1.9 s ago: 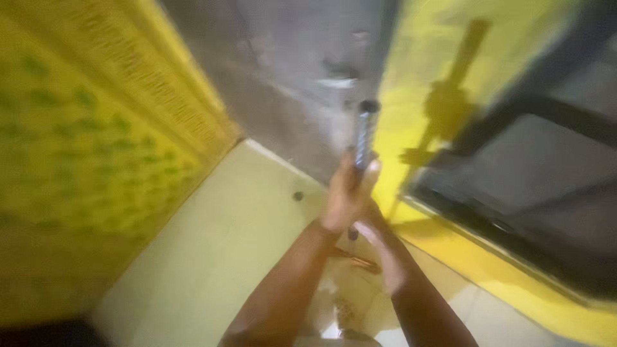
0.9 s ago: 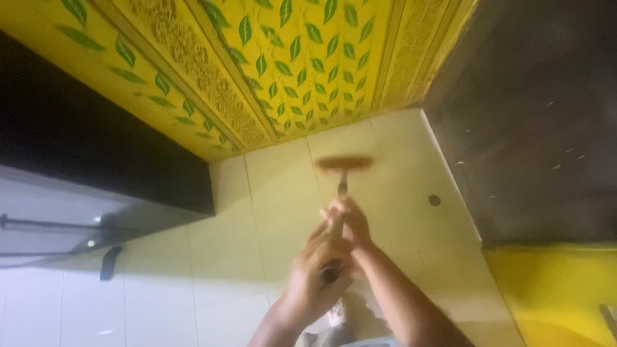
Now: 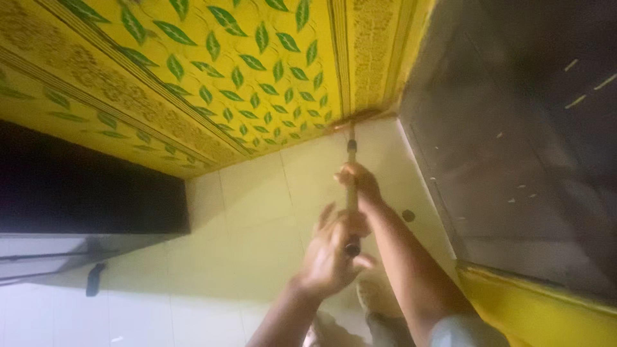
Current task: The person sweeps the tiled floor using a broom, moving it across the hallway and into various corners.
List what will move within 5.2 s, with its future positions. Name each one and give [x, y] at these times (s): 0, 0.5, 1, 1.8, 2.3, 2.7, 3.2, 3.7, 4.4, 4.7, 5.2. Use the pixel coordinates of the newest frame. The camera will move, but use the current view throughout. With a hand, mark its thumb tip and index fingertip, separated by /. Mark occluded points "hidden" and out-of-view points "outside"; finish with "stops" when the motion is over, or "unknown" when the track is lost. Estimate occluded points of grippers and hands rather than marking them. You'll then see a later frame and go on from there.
broom with orange bristles and grey handle: [352, 150] [386, 150] [393, 164] [376, 154] [379, 139] [383, 156] [376, 213] [387, 193] [422, 212] [355, 252] [390, 246]
left hand: [379, 267]/[360, 230] [410, 249]/[402, 226] [403, 253]/[384, 245] [399, 191]/[397, 198] [408, 182]/[410, 189] [397, 225]/[400, 224] [375, 256]/[379, 265] [390, 254]/[395, 265] [416, 311]/[407, 311] outside [362, 346]/outside
right hand: [335, 175]/[341, 181] [367, 173]/[369, 176] [347, 196]/[363, 202] [355, 181]/[362, 187] [362, 176]/[368, 177] [358, 204]/[373, 202] [358, 255]/[357, 256] [365, 228]/[374, 230] [386, 241]/[394, 243] [344, 285]/[353, 284] [371, 271]/[381, 274]

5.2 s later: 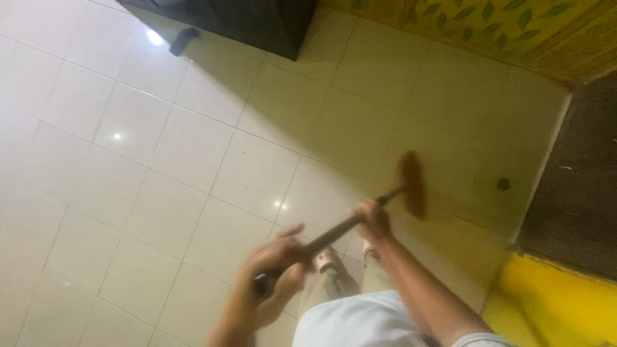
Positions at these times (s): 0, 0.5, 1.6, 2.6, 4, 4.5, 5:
broom with orange bristles and grey handle: [381, 201] [352, 129] [293, 204] [260, 208] [242, 176] [253, 201] [208, 177]
left hand: [305, 274]/[305, 279] [333, 262]/[317, 257] [187, 314]/[194, 334] [269, 324]/[251, 331] [234, 323]/[222, 329] [124, 306]/[129, 309] [146, 257]/[143, 255]
right hand: [347, 213]/[354, 221] [330, 163]/[338, 150] [268, 220]/[281, 222] [243, 236]/[261, 242] [247, 193]/[259, 193] [238, 210]/[255, 214] [215, 191]/[225, 190]

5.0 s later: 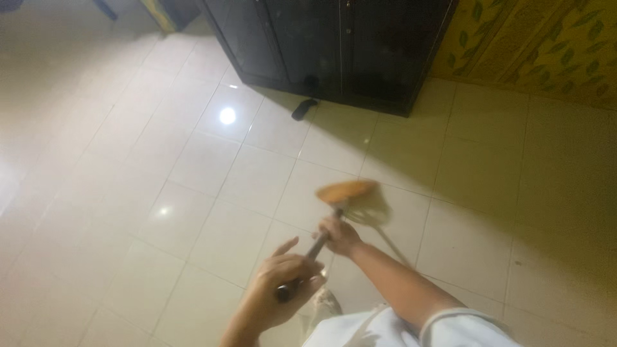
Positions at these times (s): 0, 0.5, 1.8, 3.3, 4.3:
broom with orange bristles and grey handle: [336, 214] [362, 187] [272, 126] [249, 121] [307, 46]
dark sock: [304, 109] [304, 109] [304, 109] [341, 115] outside
left hand: [321, 279]/[317, 276] [293, 264]/[289, 260] [267, 121]/[263, 122] [279, 113]/[278, 129] [324, 76]/[315, 82]
right hand: [315, 232]/[323, 232] [330, 197]/[339, 206] [377, 166]/[374, 150] [357, 121]/[357, 114] outside

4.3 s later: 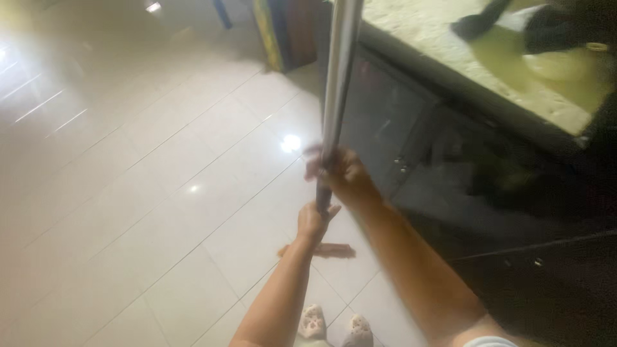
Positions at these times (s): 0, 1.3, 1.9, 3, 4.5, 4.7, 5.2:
broom with orange bristles and grey handle: [324, 193] [244, 113] [258, 74] [248, 18] [283, 72] [249, 85] [213, 63]
left hand: [337, 207]/[327, 205] [176, 138]/[171, 123] [207, 63]/[197, 67] [182, 1]/[212, 16] [230, 79]/[225, 79] [187, 68]/[181, 72] [148, 91]/[139, 88]
right hand: [314, 165]/[310, 152] [268, 126]/[267, 125] [253, 98]/[258, 111] [261, 55]/[260, 59] [285, 98]/[289, 98] [246, 107]/[248, 115] [220, 95]/[223, 96]

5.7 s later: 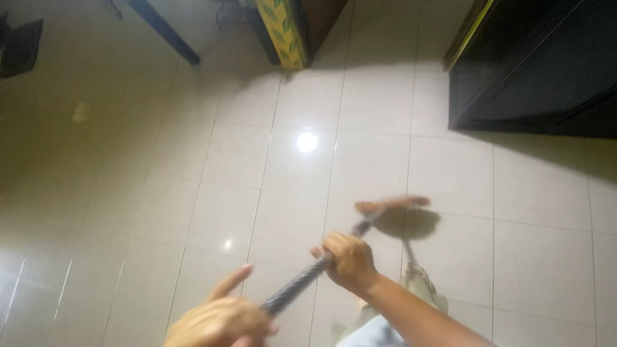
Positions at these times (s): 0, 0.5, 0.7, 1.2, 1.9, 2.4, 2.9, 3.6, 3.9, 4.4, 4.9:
broom with orange bristles and grey handle: [361, 229] [293, 207] [350, 251] [334, 193] [285, 207] [375, 249] [252, 226] [367, 258] [317, 218] [342, 252] [304, 231]
left hand: [260, 318]/[260, 332] [306, 311]/[291, 314] outside [349, 307]/[330, 307] outside outside [298, 339]/[276, 342] outside outside outside outside
right hand: [313, 248]/[330, 253] [279, 232]/[289, 233] [305, 270]/[323, 273] [311, 216]/[322, 216] [271, 239]/[283, 238] [332, 269]/[346, 272] [250, 253]/[260, 250] [332, 279]/[338, 279] [278, 252]/[291, 254] [321, 275]/[331, 274] [281, 264]/[292, 262]

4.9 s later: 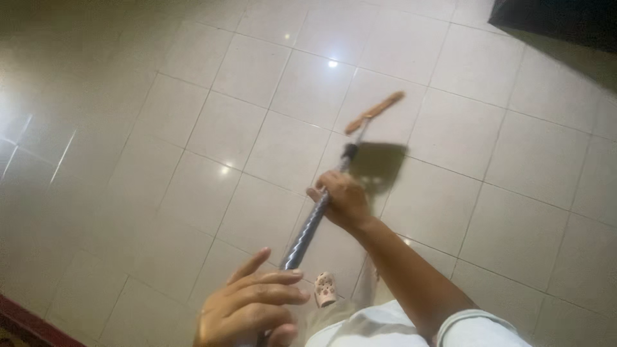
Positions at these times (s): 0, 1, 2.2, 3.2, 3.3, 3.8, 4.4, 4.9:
broom with orange bristles and grey handle: [349, 153] [370, 179] [300, 175] [283, 208] [250, 210] [353, 232] [249, 289] [384, 250]
left hand: [299, 309]/[289, 313] [242, 291]/[249, 294] [307, 323]/[294, 323] outside [283, 320]/[278, 334] [296, 337]/[297, 343] outside outside
right hand: [311, 193]/[322, 192] [321, 213]/[331, 215] [274, 211]/[286, 211] [258, 244]/[274, 243] [245, 239]/[257, 236] [333, 252]/[339, 255] [248, 301]/[252, 300] [344, 275]/[349, 274]

